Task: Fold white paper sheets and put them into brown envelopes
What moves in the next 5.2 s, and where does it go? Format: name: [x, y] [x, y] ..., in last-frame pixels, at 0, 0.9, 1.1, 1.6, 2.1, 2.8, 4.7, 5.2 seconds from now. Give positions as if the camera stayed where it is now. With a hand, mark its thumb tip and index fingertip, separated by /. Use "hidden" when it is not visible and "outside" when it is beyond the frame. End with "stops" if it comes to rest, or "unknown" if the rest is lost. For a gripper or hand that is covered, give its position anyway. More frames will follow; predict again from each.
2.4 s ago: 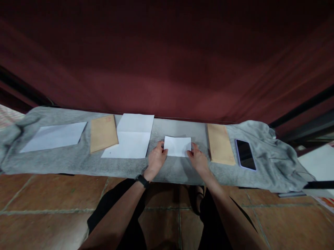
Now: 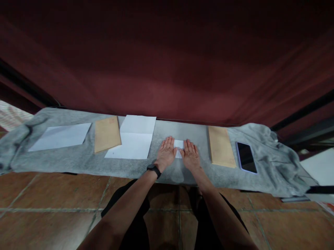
small folded white paper: [178, 149] [179, 148] [178, 149] [180, 148] [179, 154] [179, 152] [175, 155] [185, 162]
brown envelope: [108, 134] [108, 134] [108, 134] [108, 134] [108, 134] [108, 134] [132, 137] [166, 145]
left hand: [175, 149]/[173, 139] [171, 156]/[176, 151] [169, 156]/[175, 153] [172, 147]/[172, 149] [168, 153]/[168, 142] [178, 160]/[177, 149] [135, 153]/[128, 155] [177, 159]/[172, 158]
right hand: [181, 150]/[185, 142] [184, 160]/[185, 148] [186, 159]/[185, 148] [190, 150]/[186, 149] [190, 151]/[190, 151] [178, 155]/[180, 147] [178, 153]/[179, 147] [181, 153]/[179, 150]

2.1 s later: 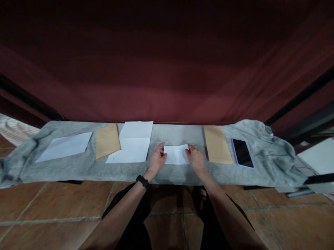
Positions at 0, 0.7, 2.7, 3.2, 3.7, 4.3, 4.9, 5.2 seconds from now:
small folded white paper: [176, 155] [176, 153] [172, 156] [181, 162] stops
brown envelope: [108, 141] [108, 141] [129, 142] [162, 147] [165, 148] stops
left hand: [166, 155]/[165, 144] [175, 160]/[174, 150] [133, 156]/[127, 159] [173, 159]/[168, 159] [178, 162]/[179, 142] [177, 161]/[180, 140] [175, 160]/[181, 142] [174, 159]/[180, 141]
right hand: [187, 151]/[187, 151] [175, 156]/[177, 148] [174, 154]/[175, 148] [176, 153]/[175, 150] [184, 148]/[182, 147] [187, 148]/[186, 146] [189, 148]/[191, 145] [188, 146]/[185, 149]

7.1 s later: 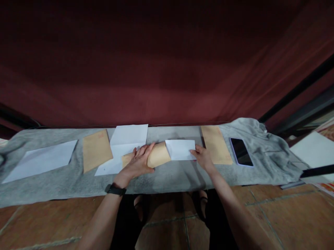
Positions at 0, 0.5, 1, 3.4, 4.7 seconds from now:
brown envelope: [148, 157] [154, 157] [164, 158] [174, 152] [173, 154]
left hand: [152, 169]/[153, 144] [157, 168]/[161, 145] [167, 170]/[172, 147] [170, 160]/[168, 151] [182, 165]/[182, 153]
right hand: [190, 151]/[191, 152] [187, 154]/[187, 157] [178, 157]/[176, 157] [189, 154]/[187, 151] [186, 164]/[181, 164]

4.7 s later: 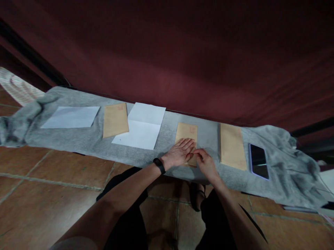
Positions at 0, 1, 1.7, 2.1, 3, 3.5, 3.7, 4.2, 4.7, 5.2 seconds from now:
brown envelope: [186, 143] [186, 143] [187, 142] [186, 142] [186, 142] [186, 142] [187, 142] [186, 143] [186, 142] [199, 132]
left hand: [192, 155]/[195, 145] [185, 159]/[189, 150] [184, 153]/[187, 144] [192, 142]/[195, 135] [196, 143]/[201, 137] [195, 152]/[198, 145] [192, 157]/[193, 146] [180, 163]/[181, 152] [178, 154]/[174, 136] [185, 142]/[184, 138]
right hand: [197, 156]/[192, 154] [194, 159]/[190, 151] [181, 170]/[185, 156] [181, 169]/[184, 156] [179, 168]/[183, 156] [183, 166]/[184, 156] [185, 164]/[186, 154] [191, 159]/[194, 149] [191, 157]/[194, 148] [204, 148]/[194, 141]

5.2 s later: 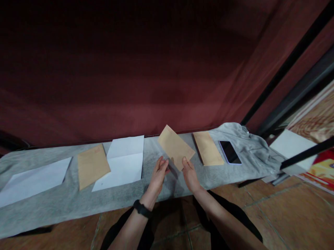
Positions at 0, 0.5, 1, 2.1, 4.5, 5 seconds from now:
brown envelope: [176, 147] [172, 160] [170, 162] [170, 162] [203, 142] [204, 145]
left hand: [167, 160]/[166, 157] [167, 175]/[164, 161] [176, 185]/[175, 172] [180, 207]/[180, 184] [206, 151]/[204, 148] unknown
right hand: [183, 159]/[175, 156] [190, 162]/[187, 158] [175, 170]/[171, 163] [166, 177]/[161, 171] [223, 151]/[220, 148] [217, 155]/[214, 155]

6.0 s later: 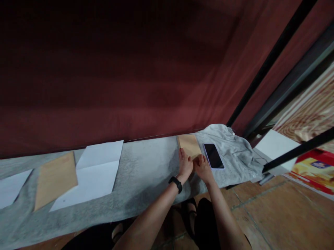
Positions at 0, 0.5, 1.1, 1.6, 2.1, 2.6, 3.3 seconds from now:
creased white paper sheet: [95, 172] [95, 172] [96, 171] [143, 168] [147, 171] [151, 169] [149, 169]
left hand: [188, 159]/[183, 150] [180, 169]/[175, 154] [103, 193]/[110, 187] [153, 195]/[157, 189] [150, 172]/[153, 164] [147, 159]/[146, 152] [156, 153]/[156, 146]
right hand: [197, 163]/[196, 156] [196, 164]/[195, 155] [177, 168]/[176, 162] [165, 172]/[163, 165] [157, 172]/[155, 163] [153, 169]/[156, 159] [153, 174]/[157, 163]

